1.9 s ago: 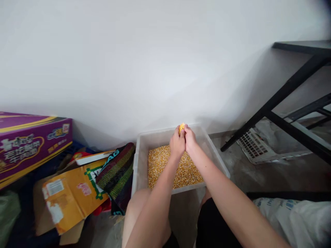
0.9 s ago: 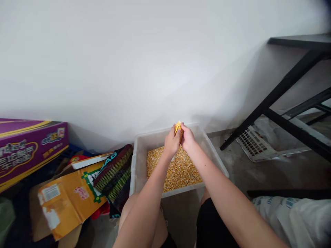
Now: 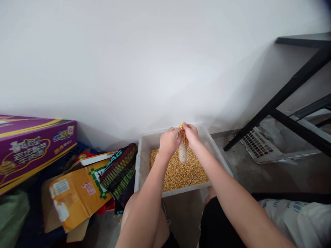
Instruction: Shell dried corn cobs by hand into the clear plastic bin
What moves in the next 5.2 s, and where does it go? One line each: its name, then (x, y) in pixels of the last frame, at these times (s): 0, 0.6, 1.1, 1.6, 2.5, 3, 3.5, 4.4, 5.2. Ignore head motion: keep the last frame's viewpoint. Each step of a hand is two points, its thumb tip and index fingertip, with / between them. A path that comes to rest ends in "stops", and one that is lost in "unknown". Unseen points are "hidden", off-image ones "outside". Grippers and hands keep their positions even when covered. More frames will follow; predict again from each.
partly shelled dried corn cob: (183, 143) (182, 148) (182, 144) (179, 143) (180, 143) (181, 142) (180, 143) (181, 136) (181, 135)
left hand: (181, 135)/(183, 131) (175, 139)/(176, 139) (180, 144)/(182, 143) (179, 135)/(175, 131) (181, 137)/(180, 129) (180, 140)/(182, 138) (178, 135)/(178, 134) (186, 132)/(183, 128) (185, 133)/(181, 128)
right hand: (183, 123)/(182, 127) (175, 130)/(177, 133) (181, 125)/(181, 131) (182, 124)/(182, 128) (182, 125)/(182, 130) (184, 124)/(184, 129) (184, 124)/(184, 129) stops

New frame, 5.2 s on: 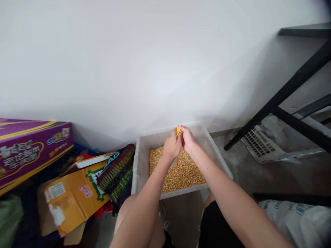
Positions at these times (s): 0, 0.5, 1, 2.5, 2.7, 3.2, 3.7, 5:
left hand: (182, 134)/(178, 128) (180, 134)/(175, 126) (178, 135)/(176, 128) (182, 138)/(179, 129) (181, 136)/(178, 129) (183, 136)/(182, 128) (184, 138)/(184, 127) (178, 143)/(181, 140)
right hand: (180, 126)/(179, 128) (183, 124)/(184, 125) (184, 123)/(186, 122) (180, 128)/(179, 131) (179, 128)/(179, 131) (183, 128)/(182, 131) (185, 124)/(184, 129) (188, 121)/(187, 126)

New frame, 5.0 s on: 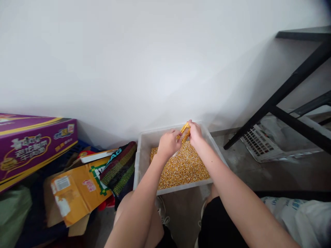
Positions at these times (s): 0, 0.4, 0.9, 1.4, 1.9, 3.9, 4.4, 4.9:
partly shelled dried corn cob: (182, 136) (182, 138) (181, 141) (180, 140) (178, 143) hidden (187, 148) (188, 145)
left hand: (179, 140)/(182, 137) (181, 141)/(184, 134) (182, 141)/(184, 141) (180, 138)/(180, 135) (179, 132)/(178, 136) outside unknown

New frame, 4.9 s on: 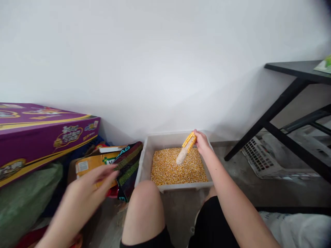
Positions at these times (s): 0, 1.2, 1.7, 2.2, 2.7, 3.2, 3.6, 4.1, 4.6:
partly shelled dried corn cob: (187, 147) (176, 142) (177, 143) (170, 152) (177, 143) (177, 142) (181, 141) (180, 141) (183, 139)
left hand: (117, 173)/(120, 166) (180, 133)/(180, 140) (181, 132)/(179, 140) (180, 131)/(179, 139) (182, 133)/(182, 138) (181, 131)/(183, 134) (184, 132)/(185, 132) (184, 130)/(186, 132) (185, 133)/(187, 132)

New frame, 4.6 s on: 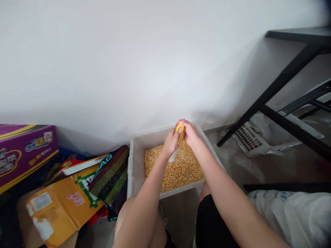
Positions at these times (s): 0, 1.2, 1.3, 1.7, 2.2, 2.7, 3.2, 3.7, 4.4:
partly shelled dried corn cob: (177, 138) (175, 139) (175, 136) (175, 143) (177, 137) (177, 142) (178, 139) (184, 136) (184, 135)
left hand: (179, 131)/(181, 129) (178, 131)/(176, 128) (177, 130)/(176, 125) (176, 132)/(177, 132) (177, 132)/(177, 133) (178, 131)/(176, 134) (180, 135)/(176, 128) (181, 144)/(180, 137) (185, 143)/(181, 133)
right hand: (182, 119)/(181, 121) (178, 121)/(177, 122) (178, 121)/(177, 121) (176, 122)/(175, 124) (179, 123)/(177, 124) (178, 123)/(177, 123) (184, 120)/(183, 119) (193, 120)/(187, 125) (192, 122)/(185, 128)

